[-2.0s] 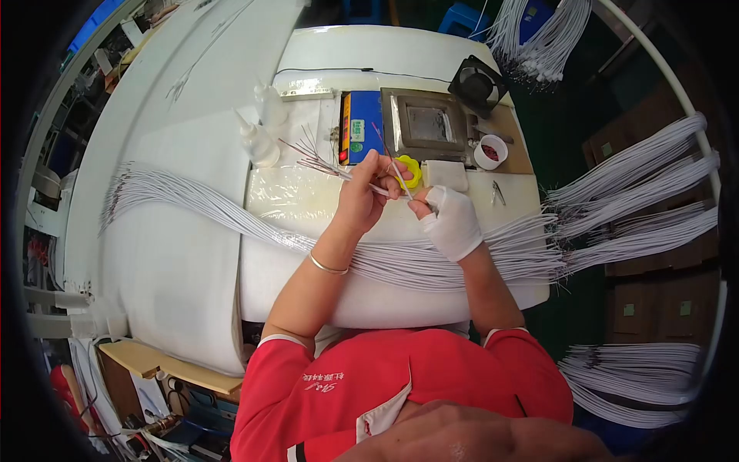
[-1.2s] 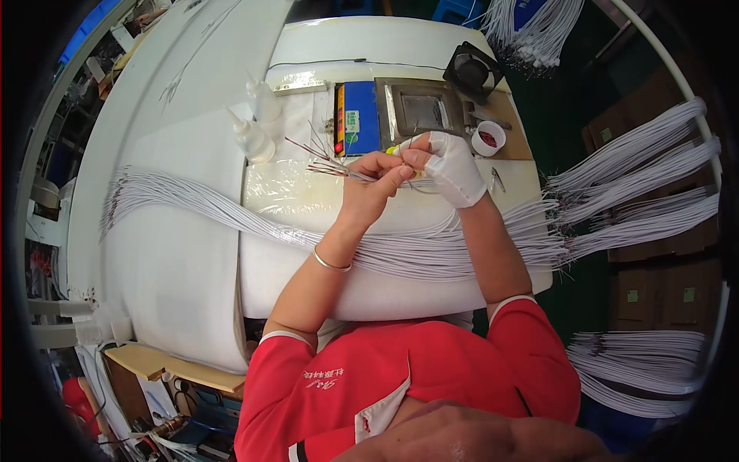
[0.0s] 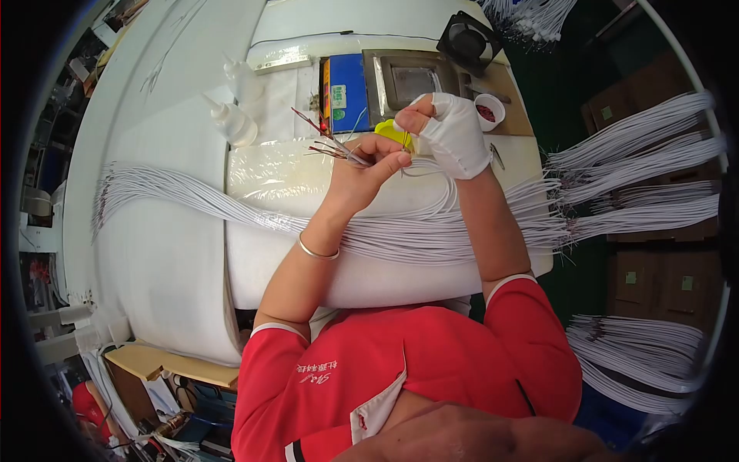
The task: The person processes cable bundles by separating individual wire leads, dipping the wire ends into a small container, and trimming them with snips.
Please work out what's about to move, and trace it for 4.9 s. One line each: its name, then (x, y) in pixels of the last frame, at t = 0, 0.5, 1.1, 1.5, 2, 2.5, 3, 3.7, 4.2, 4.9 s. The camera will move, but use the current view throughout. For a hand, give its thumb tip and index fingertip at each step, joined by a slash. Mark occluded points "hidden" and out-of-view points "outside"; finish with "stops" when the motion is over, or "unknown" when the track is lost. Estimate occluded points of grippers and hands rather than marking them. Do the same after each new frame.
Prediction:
small bunch of white cables: (358, 161) (360, 162) (364, 164) (350, 154) (338, 145) (340, 142) (349, 145) (366, 181) (352, 168) (352, 165)
single white cable: hidden hidden hidden hidden hidden hidden hidden (481, 165) (476, 157) (477, 137)
left hand: (405, 159)/(401, 154) (406, 158)/(404, 155) (411, 164)/(404, 161) (400, 152)/(396, 152) (368, 131)/(375, 139) (368, 131)/(371, 141) (369, 135)/(373, 138) (357, 128)/(374, 150) (360, 125)/(369, 148) (356, 123)/(369, 144)
right hand: (399, 117)/(402, 120) (404, 103)/(402, 111) (400, 110)/(410, 121) (486, 97)/(491, 89) (399, 160)/(401, 156) (393, 160)/(390, 158) (395, 168)/(402, 165) (450, 64)/(444, 65) (415, 104)/(416, 106) (444, 68)/(444, 70)

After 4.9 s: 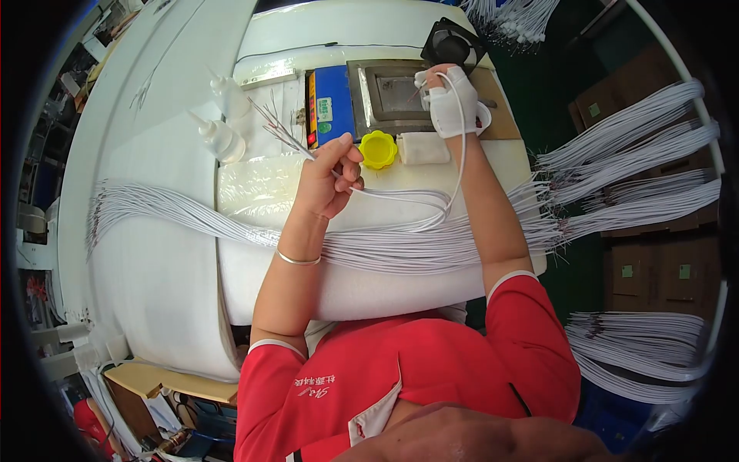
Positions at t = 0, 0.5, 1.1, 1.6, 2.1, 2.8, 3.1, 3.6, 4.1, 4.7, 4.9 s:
small bunch of white cables: (338, 179) (335, 174) (342, 165) (376, 165) (446, 140) (450, 138) (380, 158) (363, 159) (353, 164) (336, 162) (333, 161)
left hand: (341, 137)/(355, 157) (338, 135)/(352, 155) (326, 133)/(346, 133) (348, 144)/(368, 131) (373, 179)/(400, 158) outside (381, 149)/(387, 106) (331, 135)/(350, 120) (357, 138)/(374, 133) (351, 137)/(355, 132) (346, 138)/(347, 130)
right hand: (428, 76)/(427, 78) (425, 75)/(427, 77) (493, 83)/(494, 82) (554, 185)/(558, 176) (448, 143)/(438, 145) (459, 144)/(446, 144) (397, 162)/(396, 162) (389, 160)/(383, 159) (376, 164)/(381, 157) (380, 168)/(384, 161) (380, 169)/(385, 162)

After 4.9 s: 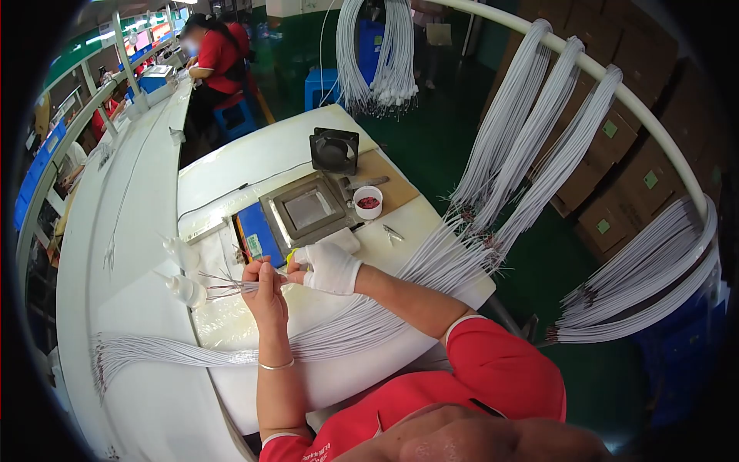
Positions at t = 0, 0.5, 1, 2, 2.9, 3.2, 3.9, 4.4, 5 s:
left hand: (264, 265)/(263, 259) (266, 264)/(263, 262) (264, 269)/(265, 270) (270, 270)/(270, 265) (276, 269)/(275, 267) (280, 273)/(277, 273) (279, 273)/(277, 274) (285, 273)/(283, 273) (274, 275)/(275, 275)
right hand: (294, 278)/(297, 272) (292, 281)/(295, 273) (291, 282)/(295, 277) (292, 281)/(295, 276) (294, 280)/(295, 275) (281, 267)/(283, 259) stops

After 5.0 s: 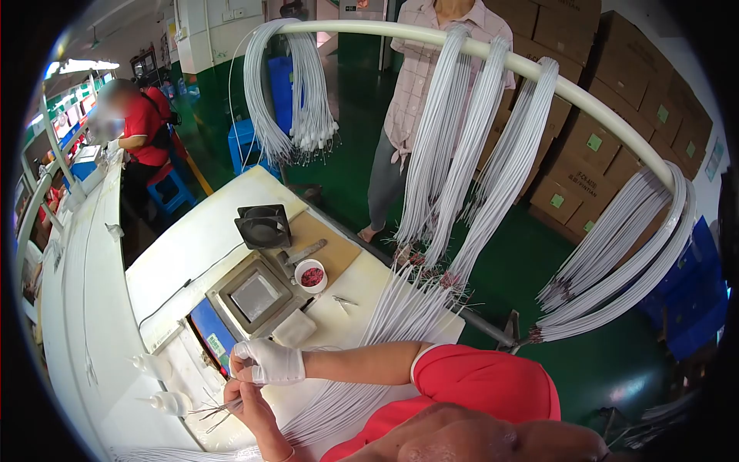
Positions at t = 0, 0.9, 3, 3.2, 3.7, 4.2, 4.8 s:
small bunch of white cables: (236, 402) (236, 400) (271, 403) (271, 404) (271, 403) (271, 402) (234, 398)
left hand: (243, 386)/(244, 384) (248, 383)/(247, 382) (303, 398)/(272, 363) (304, 398)/(272, 362) (304, 398)/(271, 364) (304, 398)/(271, 362) (247, 388)/(238, 378)
right hand: (244, 379)/(243, 374) (244, 376)/(245, 372) (253, 327)/(247, 357) (253, 328)/(247, 358) (250, 326)/(248, 357) (249, 327)/(248, 358) (235, 361)/(232, 366)

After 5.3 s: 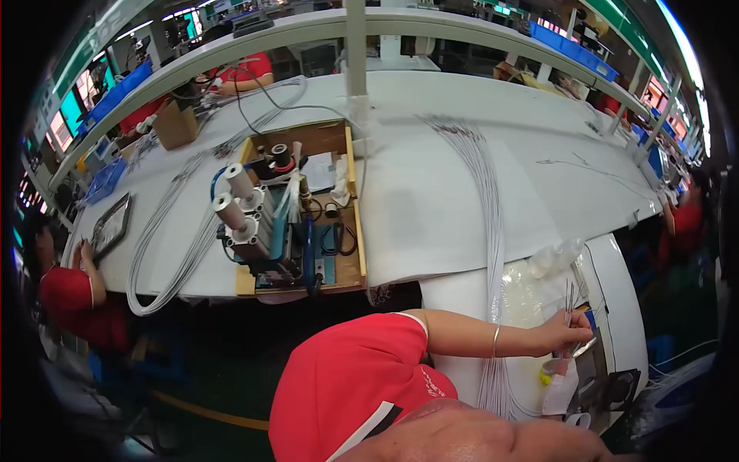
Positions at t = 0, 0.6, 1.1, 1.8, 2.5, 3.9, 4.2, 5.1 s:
small bunch of white cables: (567, 335) (543, 357) (587, 391) (588, 398) (593, 392) (599, 393) (574, 380) (575, 356)
left hand: (587, 333)/(582, 333) (559, 363)/(560, 360) (472, 119)/(425, 69) (317, 30)/(318, 25) (347, 36)/(343, 35) (551, 388)/(585, 381) (571, 411)/(597, 394) (593, 321)/(600, 331)
right hand: (562, 359)/(556, 355) (550, 373)/(540, 376) (595, 397)/(574, 398) (597, 394)/(582, 396) (594, 391)/(588, 391) (601, 407)/(588, 403) (581, 393)/(571, 391) (564, 398)/(557, 393)

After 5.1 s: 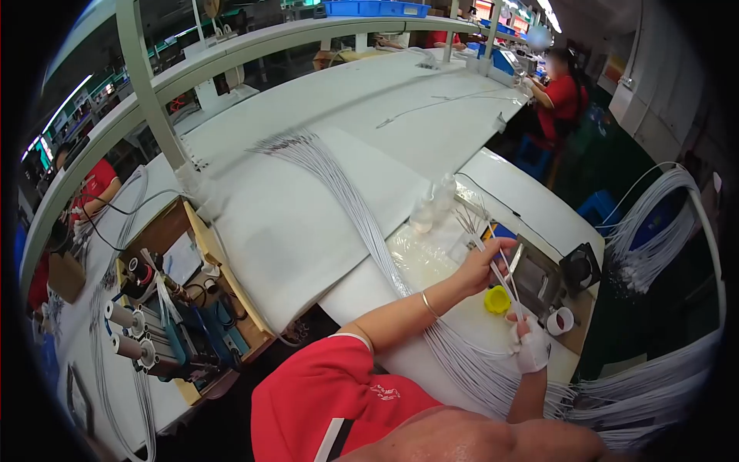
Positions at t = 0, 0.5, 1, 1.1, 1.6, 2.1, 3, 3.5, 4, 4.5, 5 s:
small bunch of white cables: (503, 281) (503, 288) (497, 285) (494, 281) (496, 283) (501, 289) (501, 291) (496, 283) (490, 278) (497, 283) (488, 279)
left hand: (500, 242)/(514, 245) (503, 257)/(513, 257) (513, 277)/(518, 269) (512, 278)/(515, 271) (517, 295)/(515, 293) (517, 304)/(515, 302) (516, 306)/(512, 305) (511, 300)/(508, 296) (511, 290)/(508, 287) (507, 270)/(507, 275) (504, 272)/(503, 277)
right hand: (521, 319)/(512, 319) (526, 326)/(519, 322) (509, 311)/(513, 310) (506, 314)/(509, 312) (533, 281)/(532, 278) (530, 282)/(531, 283) (534, 281)/(537, 290) (609, 291)/(603, 287) (610, 303)/(609, 300) (573, 291)/(578, 285) (509, 292)/(507, 289)

